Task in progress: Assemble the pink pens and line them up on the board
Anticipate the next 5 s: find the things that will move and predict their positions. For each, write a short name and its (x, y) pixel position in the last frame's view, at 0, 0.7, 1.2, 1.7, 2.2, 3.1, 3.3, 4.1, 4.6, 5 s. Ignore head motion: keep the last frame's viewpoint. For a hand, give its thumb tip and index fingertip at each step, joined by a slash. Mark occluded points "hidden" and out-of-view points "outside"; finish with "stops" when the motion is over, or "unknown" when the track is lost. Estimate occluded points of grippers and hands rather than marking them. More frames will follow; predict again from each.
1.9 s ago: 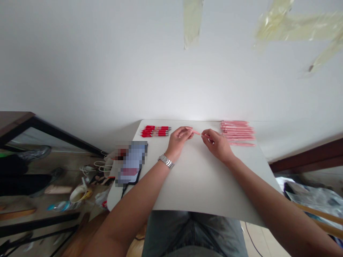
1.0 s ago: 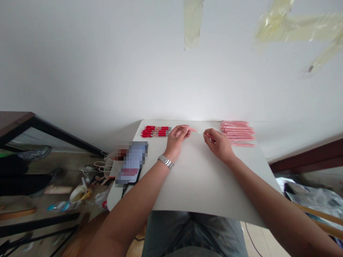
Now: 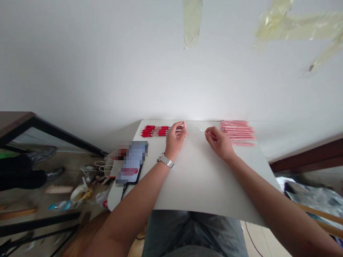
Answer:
left hand: (188, 128)/(186, 124) (185, 134)/(187, 131) (185, 135)/(187, 133) (186, 136)/(187, 132) (187, 131)/(189, 129) (194, 134)/(194, 132) (194, 134)/(194, 133) (194, 134)/(193, 133) (189, 130)/(185, 130) (181, 130)/(180, 128)

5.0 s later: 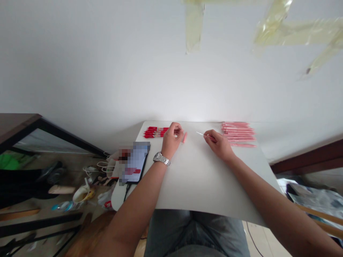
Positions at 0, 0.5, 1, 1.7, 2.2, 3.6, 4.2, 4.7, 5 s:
white pen refill: (200, 133) (200, 133) (200, 133) (200, 134) (198, 136) (192, 131) (175, 130) (179, 131) (179, 132)
left hand: (183, 131)/(182, 129) (183, 135)/(184, 131) (183, 135)/(185, 135) (184, 132)/(186, 129) (199, 138)/(200, 134) (191, 130)/(190, 131) (176, 125)/(175, 121) (179, 133)/(181, 131) (180, 135)/(181, 134)

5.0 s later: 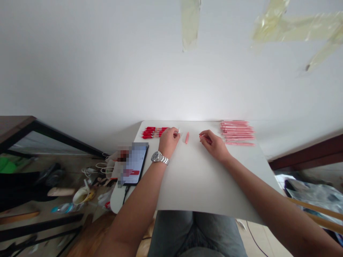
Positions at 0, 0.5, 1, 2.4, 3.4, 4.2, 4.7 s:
pink pen barrel: (204, 136) (199, 140) (195, 139) (199, 137) stops
white pen refill: (178, 131) (180, 133) (183, 139) hidden hidden (183, 140) (183, 140)
left hand: (179, 134)/(179, 134) (178, 134)/(181, 133) (181, 135)/(183, 135) (195, 138)/(195, 137) (192, 135)/(193, 134) (183, 130)/(184, 128) (181, 130)/(183, 128)
right hand: (201, 139)/(200, 137) (198, 141)/(196, 139) (195, 142)/(191, 140) (199, 140)/(197, 139) (203, 138)/(201, 135) (207, 137)/(204, 133) (207, 137)/(204, 133)

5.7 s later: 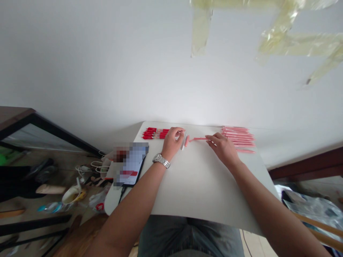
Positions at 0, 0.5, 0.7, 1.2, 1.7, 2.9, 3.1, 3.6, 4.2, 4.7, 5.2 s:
left hand: (183, 133)/(185, 132) (183, 132)/(185, 132) (183, 132)/(185, 133) (191, 137)/(191, 134) (192, 137)/(193, 136) (189, 135)/(190, 132) (184, 132)/(186, 131) stops

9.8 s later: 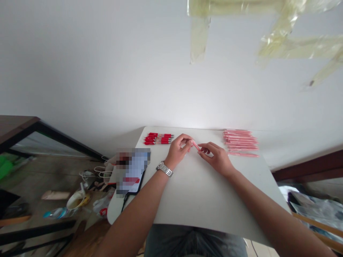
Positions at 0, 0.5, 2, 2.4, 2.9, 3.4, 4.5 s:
pink pen barrel: (196, 146) (196, 145) (203, 143) stops
left hand: (193, 141)/(192, 141) (193, 140)/(192, 141) (180, 134)/(180, 140) (180, 134)/(181, 140) (180, 135)/(181, 140) (181, 135)/(181, 141) (189, 139)/(189, 138)
right hand: (200, 152)/(198, 147) (200, 151)/(198, 148) (206, 146)/(205, 143) (207, 144)/(206, 141) (204, 151)/(208, 155) (207, 145)/(208, 143) (205, 145)/(206, 144)

